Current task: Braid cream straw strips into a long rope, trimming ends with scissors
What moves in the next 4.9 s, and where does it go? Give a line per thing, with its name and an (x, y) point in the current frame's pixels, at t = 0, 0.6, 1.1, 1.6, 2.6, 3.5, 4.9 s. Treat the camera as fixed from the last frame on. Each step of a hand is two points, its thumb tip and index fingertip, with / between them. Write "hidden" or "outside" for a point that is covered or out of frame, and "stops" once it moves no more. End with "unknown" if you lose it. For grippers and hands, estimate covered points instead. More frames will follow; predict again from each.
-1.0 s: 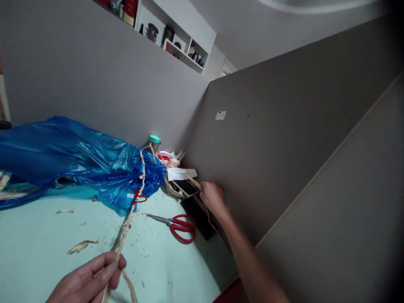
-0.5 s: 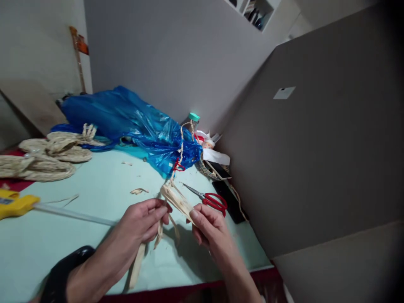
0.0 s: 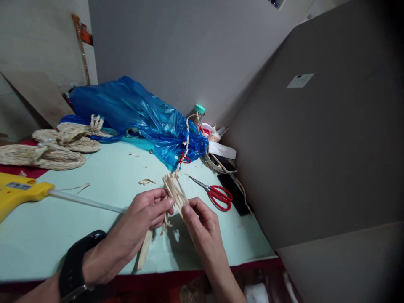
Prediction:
braided cream straw rope: (178, 168) (183, 166) (182, 166) (182, 168) (180, 180) stops
cream straw strip: (177, 195) (185, 209) (179, 209) (177, 198) (274, 183) (255, 185) (240, 217)
left hand: (181, 202)/(179, 204) (181, 198)/(178, 208) (182, 207)/(177, 208) (183, 207)/(180, 209) (180, 209)/(175, 212) (181, 201)/(185, 206) (187, 199)/(183, 203)
right hand: (185, 205)/(184, 217) (185, 206)/(185, 204) (180, 207)/(181, 206) (180, 206)/(180, 210) (278, 190)/(269, 179) (255, 177)/(250, 178) (182, 244)/(167, 231)

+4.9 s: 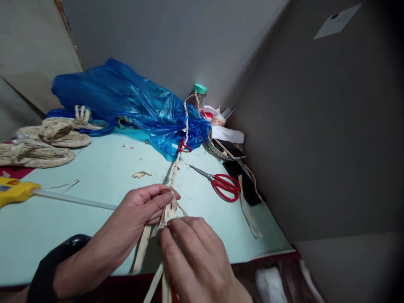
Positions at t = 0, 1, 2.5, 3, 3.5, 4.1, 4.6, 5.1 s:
cream straw strip: (248, 212) (251, 179) (256, 183) stops
left hand: (181, 194)/(179, 197) (177, 198)/(177, 198) (172, 196)/(170, 191) (166, 201)/(168, 207) (171, 228)/(179, 223) (177, 202)/(175, 202) (188, 205)/(182, 208) (184, 202)/(180, 206)
right hand: (174, 248)/(157, 232) (261, 193)/(257, 191) (171, 195)/(172, 206) (172, 197)/(176, 207) (175, 197)/(177, 207) (179, 194)/(180, 200) (182, 202)/(178, 210) (190, 214)/(186, 225)

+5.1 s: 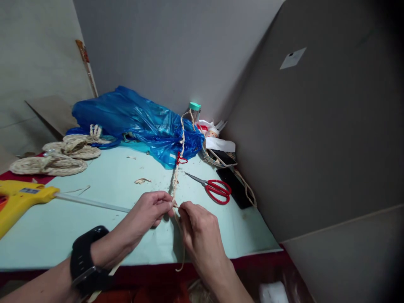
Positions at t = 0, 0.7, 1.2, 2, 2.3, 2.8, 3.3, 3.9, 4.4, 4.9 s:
cream straw strip: (247, 189) (247, 189) (241, 177) (207, 199) (190, 205) (180, 209) (179, 209) (180, 208) hidden hidden
right hand: (184, 213)/(180, 223) (188, 223)/(185, 229) (253, 187)/(247, 185) (207, 209)/(198, 209) (189, 211)/(181, 218) (184, 216)/(181, 220) (185, 219)/(183, 225) (186, 214)/(182, 223) (169, 221)/(162, 221) (171, 212)/(169, 213)

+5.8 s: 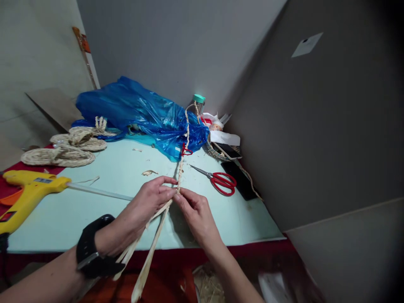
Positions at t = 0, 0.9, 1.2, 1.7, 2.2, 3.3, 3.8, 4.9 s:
left hand: (181, 189)/(178, 184) (173, 199)/(170, 209) (177, 210)/(186, 210) (190, 193)/(190, 194) (185, 194)/(179, 200) (183, 196)/(171, 206) (177, 195)/(174, 205) (177, 220)/(178, 229)
right hand: (176, 194)/(166, 198) (178, 195)/(173, 210) (181, 192)/(170, 195) (185, 191)/(183, 207) (183, 196)/(184, 191) (178, 220)/(169, 220) (178, 200)/(174, 199) (179, 197)/(168, 198)

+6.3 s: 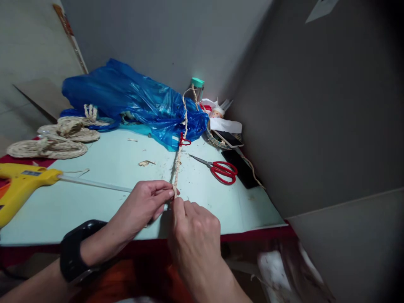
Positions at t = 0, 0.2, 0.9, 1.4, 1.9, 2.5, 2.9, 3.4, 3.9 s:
left hand: (179, 190)/(178, 197) (179, 191)/(177, 193) (172, 191)/(171, 188) (170, 205)/(172, 211) (177, 191)/(176, 186) (180, 192)/(182, 194) (177, 190)/(171, 197) (182, 202)/(174, 200) (180, 199)/(174, 198)
right hand: (185, 212)/(175, 209) (173, 214)/(168, 214) (172, 189)/(181, 207) (176, 190)/(164, 191) (180, 194)/(169, 206) (178, 198)/(176, 191) (182, 202)/(177, 203) (174, 189)/(179, 194) (186, 180)/(185, 182)

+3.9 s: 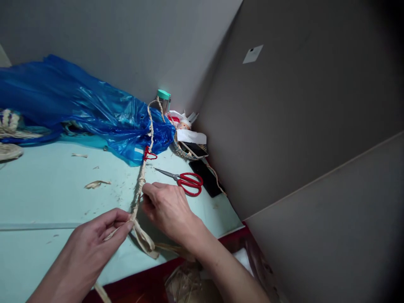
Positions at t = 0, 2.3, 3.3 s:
braided cream straw rope: (141, 181) (137, 179) (128, 180)
red-handled scissors: (181, 180) (177, 177) (172, 214)
left hand: (138, 223)/(132, 223) (130, 218)/(131, 224) (120, 210)/(126, 217)
right hand: (148, 199)/(147, 202) (180, 180)/(180, 179) (163, 239)/(167, 215)

